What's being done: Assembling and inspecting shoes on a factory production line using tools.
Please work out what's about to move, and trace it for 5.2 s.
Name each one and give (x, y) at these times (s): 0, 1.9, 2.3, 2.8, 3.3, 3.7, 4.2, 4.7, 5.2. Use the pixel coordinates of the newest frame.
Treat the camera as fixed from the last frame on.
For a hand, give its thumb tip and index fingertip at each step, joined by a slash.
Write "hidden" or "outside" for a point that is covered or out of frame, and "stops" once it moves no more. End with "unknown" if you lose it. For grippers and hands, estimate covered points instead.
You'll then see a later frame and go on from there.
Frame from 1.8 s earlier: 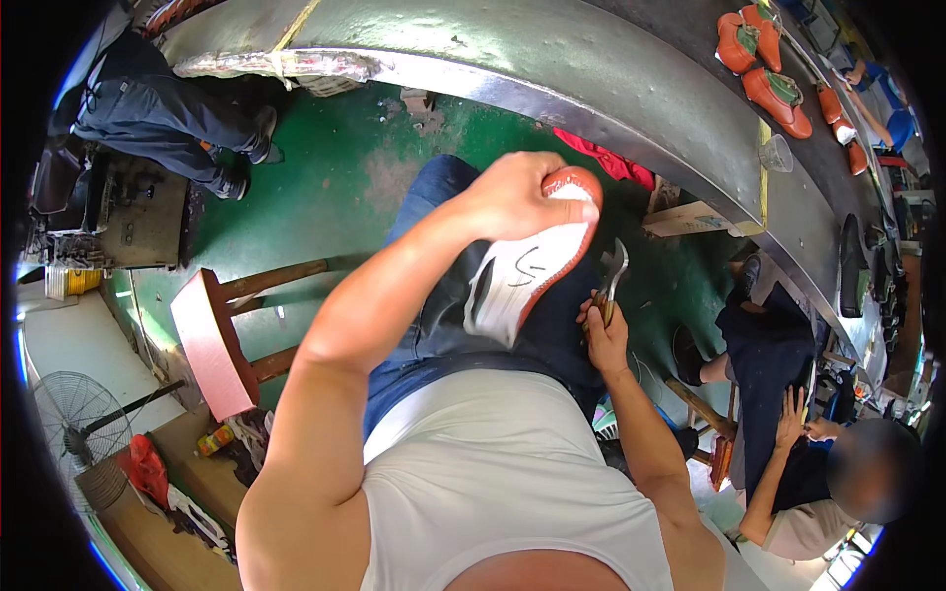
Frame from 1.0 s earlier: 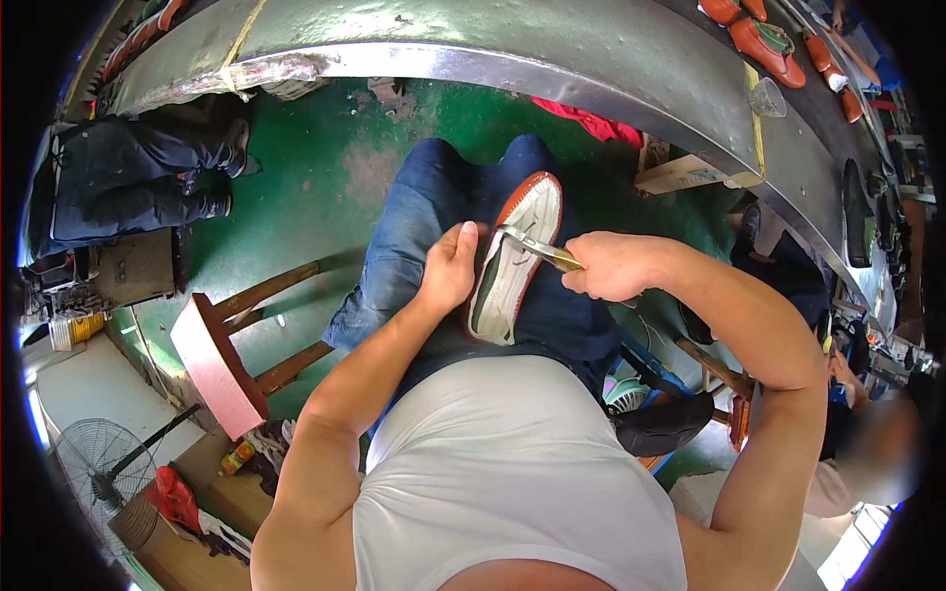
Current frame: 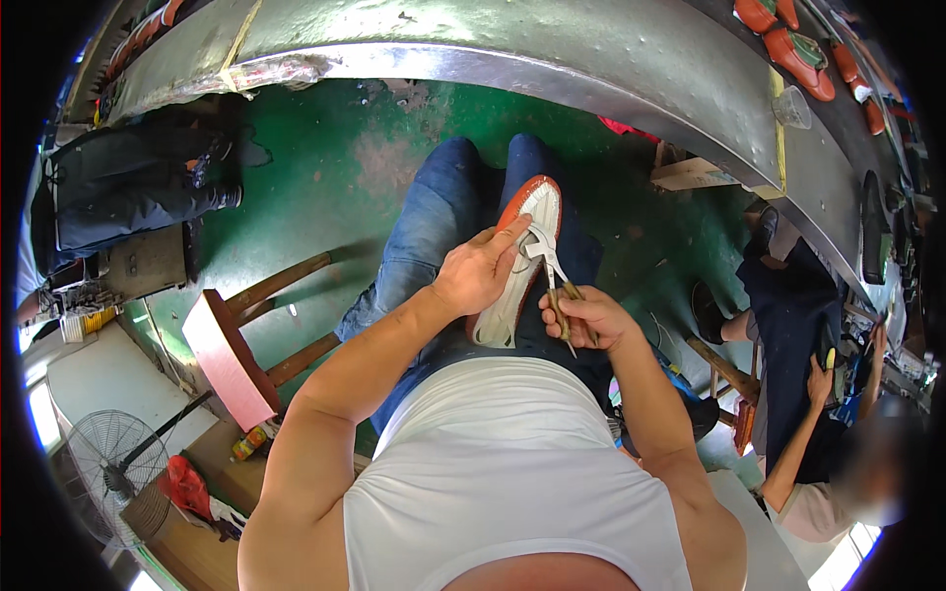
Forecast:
metal lasting pliers: (554, 275) (545, 321) (550, 343) (545, 281) (548, 318) stops
orange shoe on green last: (517, 263) (525, 264) (533, 261) (523, 255) (537, 116) (518, 111) (517, 116) (515, 125) (623, 48)
left hand: (512, 251)/(527, 217) (519, 288)/(514, 234) (518, 305)/(492, 239) (503, 302)/(491, 246) (493, 123)/(563, 124) (450, 107)/(553, 108) (451, 125)/(554, 113) (458, 144)/(522, 144) (536, 144)/(556, 130)
right hand: (558, 297)/(544, 304) (567, 340)/(566, 325) (579, 359)/(581, 348) (563, 313)/(565, 311) (564, 331)/(579, 296) (542, 230)/(563, 177) (534, 241)/(542, 225) (501, 268)/(554, 170) (688, 76)/(653, 43)

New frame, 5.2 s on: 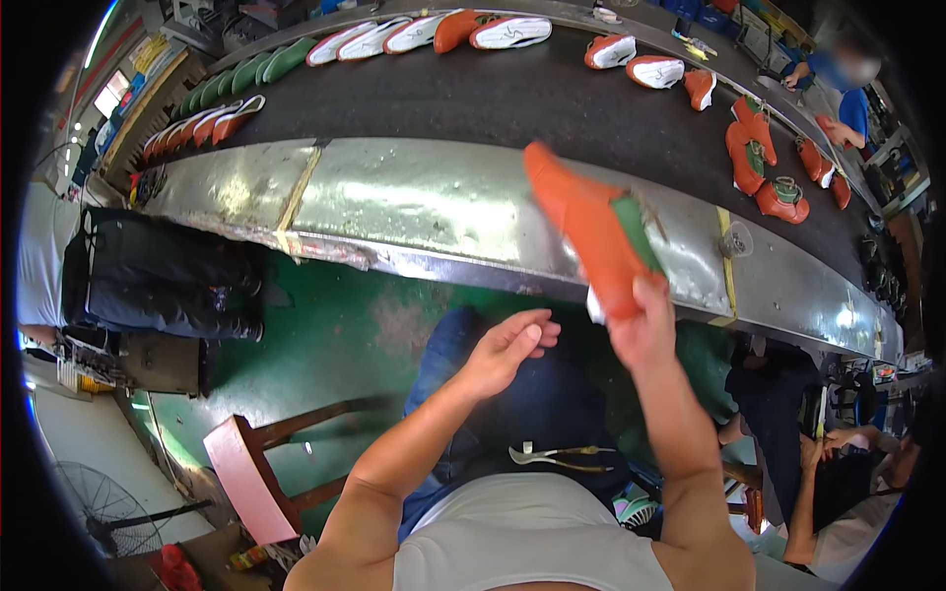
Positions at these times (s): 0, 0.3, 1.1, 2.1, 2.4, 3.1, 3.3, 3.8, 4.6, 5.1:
metal lasting pliers: (557, 458) (557, 458) (557, 458) (557, 458) (557, 458) (557, 458) (557, 458) (565, 464) (533, 415) (531, 403)
orange shoe on green last: (597, 236) (614, 112) (614, 112) (614, 112) (632, 112) (634, 120) stops
orange shoe on green last: (510, 33) (510, 33) (550, 34) (389, 215) (408, 257) (528, 417) (533, 406) (512, 426) (487, 431) (485, 418)
left hand: (537, 330)/(550, 313) (530, 319)/(542, 302) (515, 48)/(490, 29) (326, 275)/(344, 240) (367, 310)/(348, 271) (502, 455)/(501, 403) (535, 440)/(519, 393) (546, 385)/(539, 339) (493, 372)/(495, 343) (474, 362)/(475, 335)
right hand: (638, 267)/(617, 236) (617, 151)/(630, 139) (581, 182)/(587, 178) (568, 159)/(573, 159) (635, 142)/(656, 138) (628, 227)/(638, 201) (608, 372)/(618, 356) (585, 483)/(584, 457) (533, 426)/(523, 433) (539, 428)/(537, 408)

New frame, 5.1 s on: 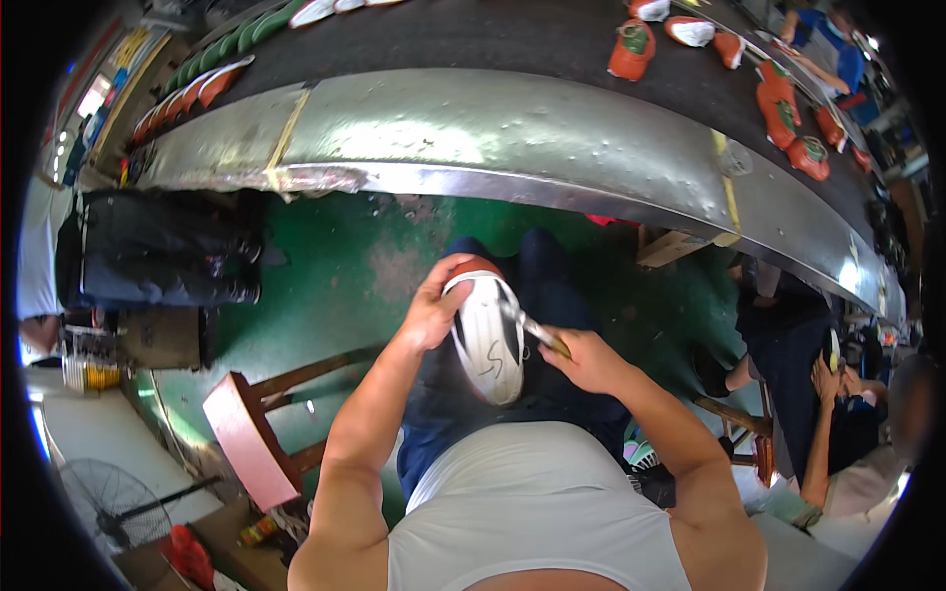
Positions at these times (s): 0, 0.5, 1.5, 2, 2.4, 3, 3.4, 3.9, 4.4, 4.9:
metal lasting pliers: (535, 329) (543, 352) (558, 396) (558, 396) (558, 396) (598, 373) (566, 357) (533, 372) (555, 343) (553, 318)
orange shoe on green last: (486, 331) (541, 360) (543, 342) (537, 332) (528, 291) (524, 342) stops
left hand: (472, 285)/(472, 258) (538, 401)/(538, 318) (533, 365)/(527, 297) (531, 358)/(521, 288) (526, 329)/(502, 268) (506, 327)/(500, 322) (503, 373)/(517, 325) (495, 335)/(513, 330) (517, 346)/(516, 311) (528, 359)/(534, 319)
right hand: (545, 357)/(542, 336) (552, 344)/(532, 356) (557, 348)/(551, 348) (542, 360)/(539, 295) (546, 375)/(564, 312) (589, 408)/(589, 396) (577, 392)/(574, 370) (559, 398)/(564, 384) (572, 369)/(575, 351) (558, 336)/(570, 329)

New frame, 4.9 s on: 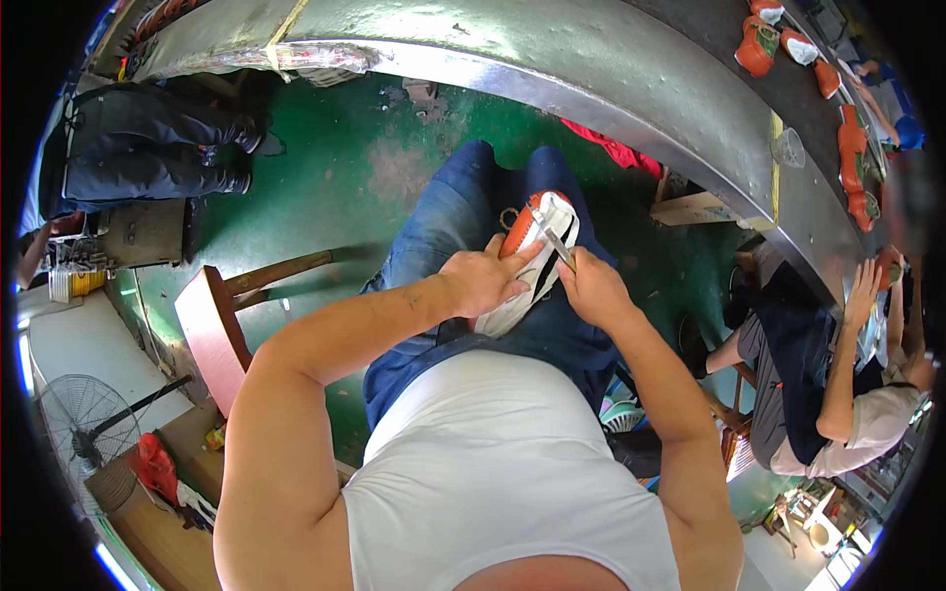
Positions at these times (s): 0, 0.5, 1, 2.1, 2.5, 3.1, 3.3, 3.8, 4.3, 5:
metal lasting pliers: (559, 244) (546, 277) (591, 286) (553, 296) (579, 254) (557, 277) (577, 283) (567, 236) (569, 281) (551, 332)
orange shoe on green last: (528, 263) (525, 262) (532, 255) (532, 262) (542, 263) (535, 259) (542, 263) (538, 263) (537, 269) (547, 269)
left hand: (522, 284)/(536, 241) (491, 318)/(488, 246) (557, 206)/(547, 181) (524, 270)/(514, 231) (534, 277)/(515, 225) (523, 274)/(535, 228) (530, 273)/(545, 235) (530, 273)/(549, 238) (535, 280)/(511, 229) (520, 307)/(505, 255)
right hand: (560, 265)/(572, 261) (550, 307)/(557, 301) (576, 314)/(578, 302) (557, 323)/(562, 308) (597, 271)/(603, 254) (549, 303)/(545, 302) (588, 297)/(572, 306) (577, 250)/(588, 266) (575, 307)/(590, 313) (566, 350)/(577, 347)

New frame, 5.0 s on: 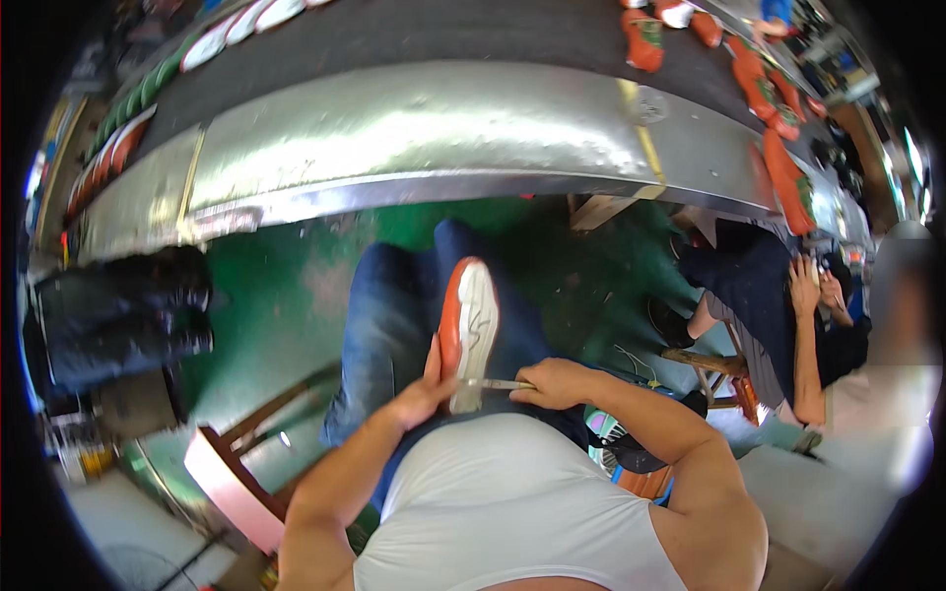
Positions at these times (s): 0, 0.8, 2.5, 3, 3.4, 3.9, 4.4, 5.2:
metal lasting pliers: (500, 384) (484, 375) (502, 363) stops
orange shoe on green last: (643, 40) (643, 40) (503, 76) (387, 80) (388, 170) (406, 233) (452, 206) (453, 20)
orange shoe on green last: (469, 332) (395, 263) (390, 23) stops
left hand: (460, 375)/(432, 334) (341, 310)/(401, 275) (502, 93)/outside (395, 129)/(329, 34) (288, 207)/(304, 89) (306, 160)/(388, 170) (369, 199)/(406, 176) (275, 28)/(262, 37)
right hand: (514, 396)/(528, 387) (518, 389)/(528, 364) outside/(537, 38) (339, 122)/(373, 14) (383, 241)/(360, 80) (364, 319)/(389, 199) (482, 246)/(483, 186) (452, 51)/(465, 28)

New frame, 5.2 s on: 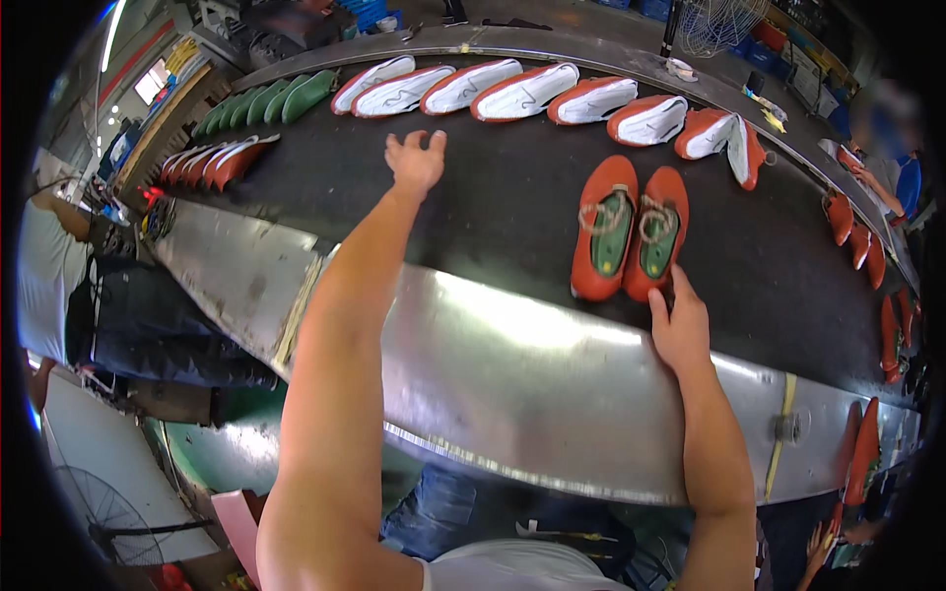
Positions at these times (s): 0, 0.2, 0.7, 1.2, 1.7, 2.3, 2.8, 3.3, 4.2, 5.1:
metal lasting pliers: (562, 535) (562, 535) (562, 535) (562, 535) (537, 549) (569, 467) (567, 508) (557, 488) (562, 478) (561, 519)
orange shoe on green last: (658, 232) (656, 234) (680, 251) (680, 251) (680, 251) (680, 251) (680, 251) (680, 251) (680, 251) hidden
orange shoe with white insole: (525, 92) (525, 92) (533, 104) (384, 466) (370, 473) outside outside outside (505, 589) (515, 589)
orange shoe with white insole: (470, 87) (470, 87) (485, 91) (317, 325) (316, 352) stops
left hand: (439, 134)/(420, 134) (442, 93)/(428, 100) (500, 122)/(470, 133) (317, 397)/(298, 388) (436, 316)/(417, 272) (518, 556)/(523, 512) (508, 545)/(513, 506) (519, 528)/(527, 499) (524, 523)/(532, 493) (505, 548)/(515, 524)
right hand: (652, 294)/(671, 260) (655, 303)/(674, 266) (652, 297)/(674, 264) (649, 307)/(674, 280) outside/(560, 585) (536, 569)/(559, 541) (549, 585)/(546, 573) (545, 563)/(551, 554) (555, 561)/(558, 561) (556, 583)/(562, 568)

